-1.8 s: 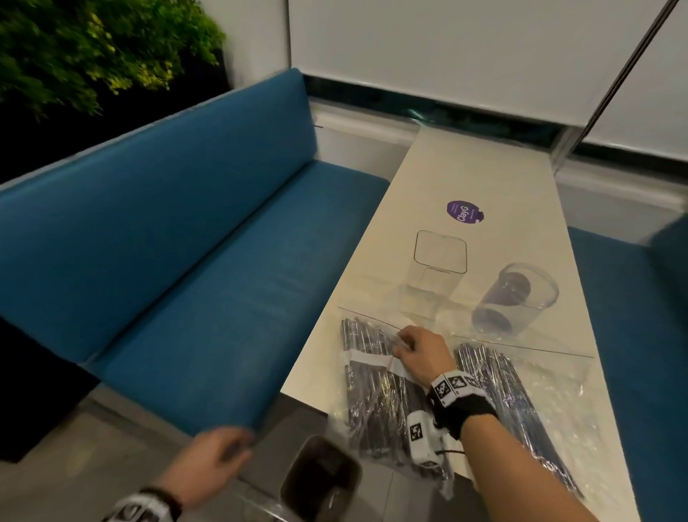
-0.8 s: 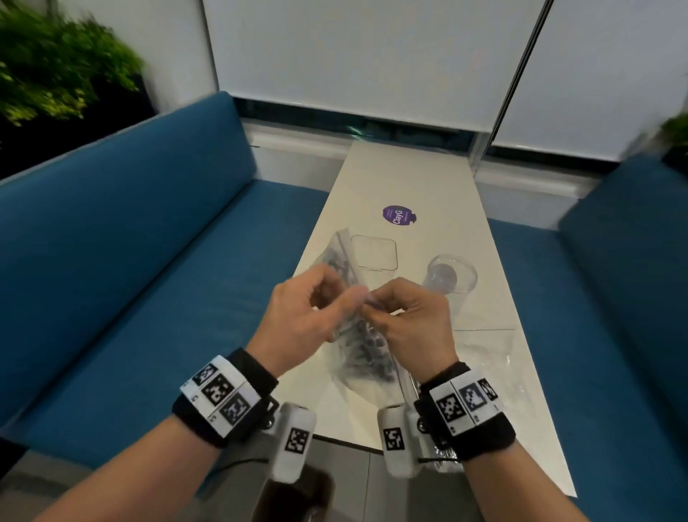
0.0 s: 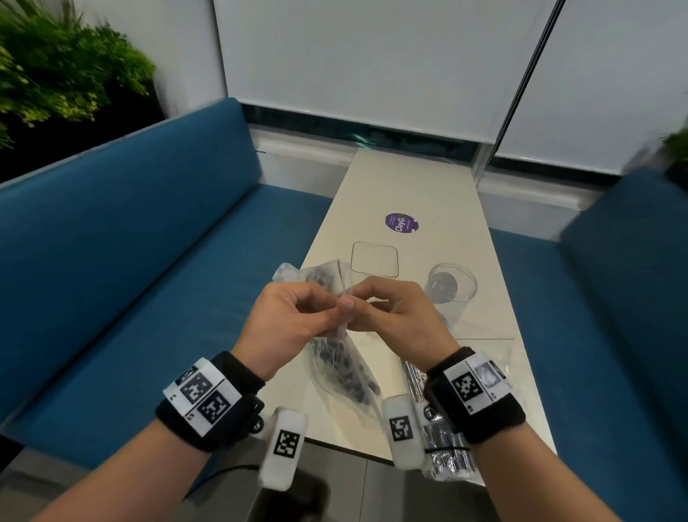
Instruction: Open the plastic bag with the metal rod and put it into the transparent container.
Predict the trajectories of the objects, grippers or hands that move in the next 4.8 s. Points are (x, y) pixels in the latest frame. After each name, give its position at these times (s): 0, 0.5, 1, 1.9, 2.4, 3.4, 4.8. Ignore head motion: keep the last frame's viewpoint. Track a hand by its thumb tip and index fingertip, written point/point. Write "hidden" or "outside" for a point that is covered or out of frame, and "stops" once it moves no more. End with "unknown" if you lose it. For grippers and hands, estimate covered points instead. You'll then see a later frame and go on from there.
clear zip plastic bag: (338, 344) (346, 353) (344, 343) (339, 342) (351, 328) (341, 345) (346, 337)
thick bundle of wrapped metal rods: (341, 355) (348, 362) (343, 341) (338, 350) (346, 331) (343, 352) (349, 324)
left hand: (349, 308)/(341, 310) (337, 306)/(333, 322) (328, 288)/(314, 304) (322, 296)/(330, 316) (340, 341)/(331, 306) (299, 267)/(304, 309) (329, 315)/(320, 295)
right hand: (342, 298)/(341, 301) (349, 303)/(354, 310) (344, 319)/(351, 330) (358, 327)/(365, 289) (372, 325)/(394, 290) (391, 315)/(386, 300) (357, 377)/(381, 312)

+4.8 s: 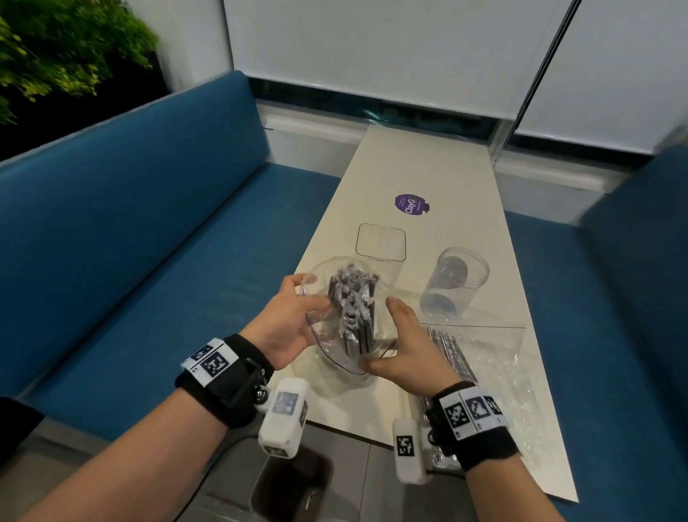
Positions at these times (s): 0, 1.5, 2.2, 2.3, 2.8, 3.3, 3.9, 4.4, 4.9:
clear zip plastic bag: (348, 323) (345, 360) (335, 326) (344, 331) (380, 321) (368, 344) (441, 145) (412, 142) (391, 181)
thick bundle of wrapped metal rods: (351, 310) (352, 325) (331, 301) (343, 300) (377, 309) (364, 314) (425, 165) (405, 180) (388, 217)
left hand: (330, 300)/(322, 279) (318, 305)/(321, 323) (355, 327)/(346, 298) (360, 335)/(356, 309) (377, 302)/(385, 299) (352, 294)/(411, 308) (438, 215)/(425, 187) (423, 198)/(413, 175) (394, 230)/(391, 231)
right hand: (359, 364)/(386, 298) (355, 365)/(372, 323) (333, 384)/(377, 295) (318, 395)/(339, 324) (349, 352)/(372, 314) (356, 358)/(353, 312) (395, 184)/(433, 147) (389, 157)/(424, 138) (365, 207)/(384, 187)

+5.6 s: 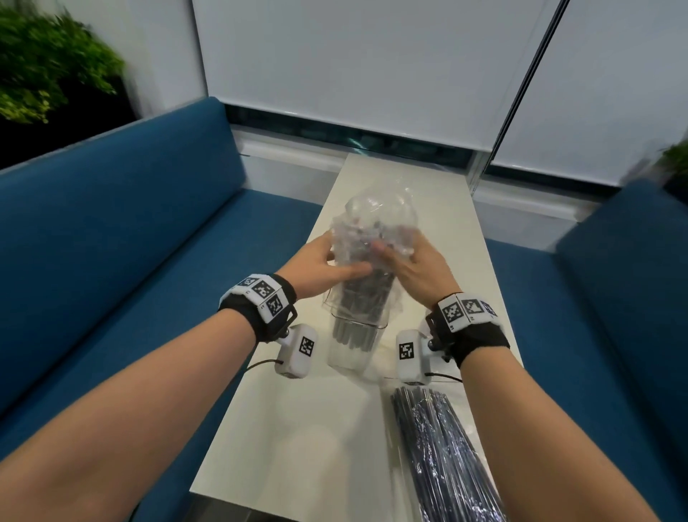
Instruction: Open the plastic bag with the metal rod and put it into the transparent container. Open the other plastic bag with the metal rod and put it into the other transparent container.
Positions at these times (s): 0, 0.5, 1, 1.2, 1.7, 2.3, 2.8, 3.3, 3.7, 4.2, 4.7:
clear zip plastic bag: (372, 242) (377, 240) (387, 190) (372, 240) (324, 434) (333, 446) (308, 420) stops
thick bundle of wrapped metal rods: (362, 288) (360, 317) stops
clear zip plastic bag: (443, 452) (443, 452) (443, 452) (443, 452) (443, 452) (467, 485) (514, 498) outside (613, 520) outside outside
thin bundle of wrapped metal rods: (441, 454) (441, 454) (441, 454) (441, 454) (441, 454) (440, 471) (474, 483) (497, 477) (527, 463) (509, 507) (503, 492)
left hand: (372, 262)/(363, 230) (364, 250)/(364, 232) (362, 205)/(348, 173) (312, 277)/(309, 256) (294, 441)/(314, 404) (321, 459)/(335, 405) (465, 471)/(437, 424) (510, 414)/(496, 401) (566, 435)/(552, 396) (558, 446)/(552, 446) (562, 459)/(531, 446)
right hand: (372, 242)/(385, 232) (382, 244)/(383, 255) (402, 220)/(411, 202) (389, 308)/(402, 282) (348, 459)/(355, 431) (464, 451)/(464, 437) (512, 472)/(520, 442) outside/(617, 489) (619, 458)/(604, 450) (563, 492)/(545, 484) (559, 435)/(556, 452)

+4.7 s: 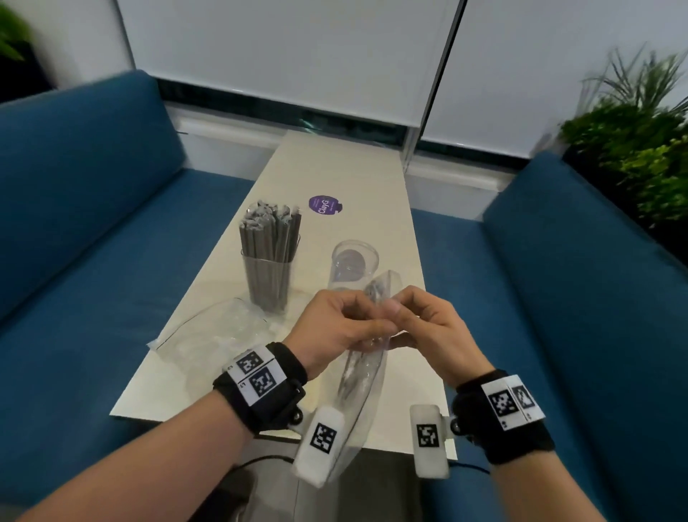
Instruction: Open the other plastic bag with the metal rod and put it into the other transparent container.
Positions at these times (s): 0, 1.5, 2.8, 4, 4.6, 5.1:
clear zip plastic bag: (363, 366) (408, 332) (402, 342) (420, 351) (414, 353) (410, 355)
thin bundle of wrapped metal rods: (358, 361) (406, 331) (393, 352) (425, 348) (415, 346) (411, 347)
left hand: (391, 323)/(378, 323) (368, 298)/(364, 298) (362, 289)/(364, 298) (359, 315)/(362, 291) (361, 304)/(363, 312) (348, 331)/(367, 312)
right hand: (386, 303)/(386, 318) (419, 300)/(413, 310) (439, 294)/(437, 303) (429, 306)/(420, 307) (429, 310)/(412, 314) (430, 327)/(435, 321)

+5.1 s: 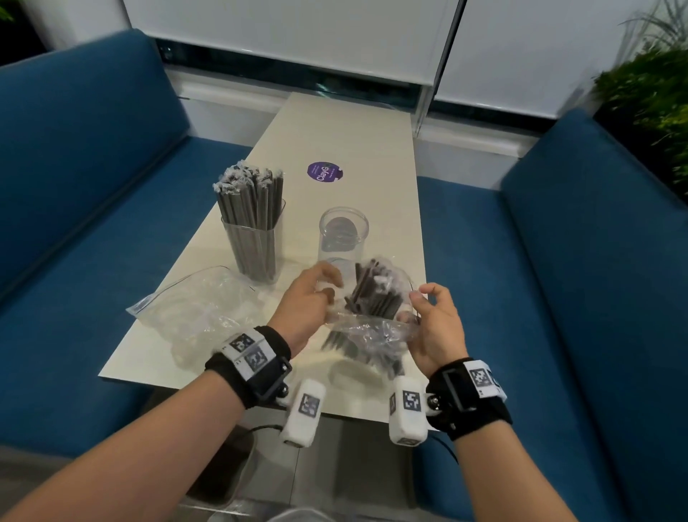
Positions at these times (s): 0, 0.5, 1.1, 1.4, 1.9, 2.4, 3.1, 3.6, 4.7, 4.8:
clear zip plastic bag: (372, 325) (363, 323) (369, 329) (366, 328) (357, 316) (358, 295) (398, 285) (403, 104) (364, 143) (362, 144)
thin bundle of wrapped metal rods: (371, 317) (366, 307) (373, 311) (373, 305) (367, 306) (352, 258) (363, 256) (387, 120) (357, 171) (354, 170)
left hand: (326, 300)/(344, 281) (343, 344)/(340, 272) (371, 339)/(361, 274) (380, 327)/(370, 271) (377, 334)/(376, 291) (363, 241)/(373, 246) (372, 297)/(415, 221) (401, 169)/(396, 165) (372, 197)/(357, 159) (366, 191)/(347, 157)
right hand: (414, 297)/(420, 291) (397, 318)/(380, 278) (345, 350)/(373, 289) (346, 350)/(359, 316) (344, 339)/(355, 277) (333, 350)/(373, 266) (422, 304)/(407, 265) (404, 128)/(506, 38) (343, 160)/(365, 141) (341, 156)/(352, 144)

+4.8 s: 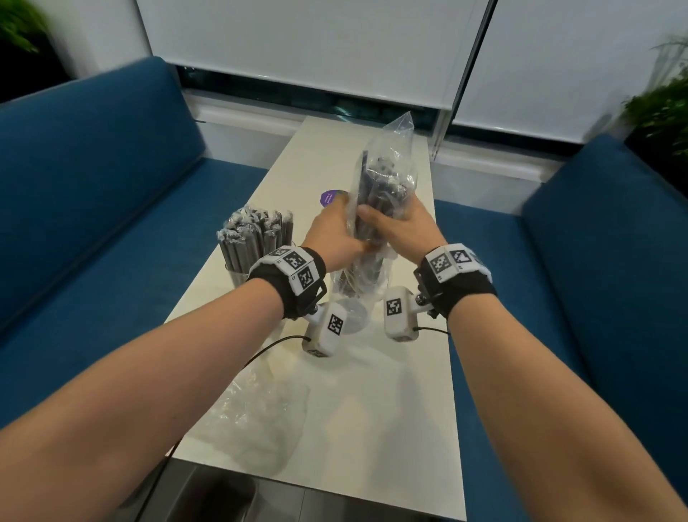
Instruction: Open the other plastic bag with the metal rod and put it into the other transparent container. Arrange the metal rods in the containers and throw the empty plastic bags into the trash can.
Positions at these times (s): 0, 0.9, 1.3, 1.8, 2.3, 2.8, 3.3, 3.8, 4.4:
clear zip plastic bag: (381, 194) (377, 211) (375, 200) (425, 104) (356, 378) (354, 432) (362, 409) (363, 397) (363, 397)
thin bundle of wrapped metal rods: (372, 224) (361, 282) (350, 284) (350, 284) (350, 284) (350, 284) (350, 284) (350, 284) (358, 269)
left hand: (383, 243)/(363, 203) (359, 252)/(360, 207) (350, 235)/(355, 189) (355, 171)/(341, 122) (337, 374)/(351, 321) (351, 416)/(353, 375) (348, 408)/(358, 382) (349, 281)/(335, 213) (342, 273)/(343, 234)
right hand: (357, 206)/(369, 191) (379, 213)/(385, 213) (374, 204)/(386, 194) (431, 135)/(441, 124) (406, 412)/(382, 394) (394, 403)/(409, 393) (374, 417)/(384, 402) (359, 276)/(405, 218) (375, 286)/(388, 222)

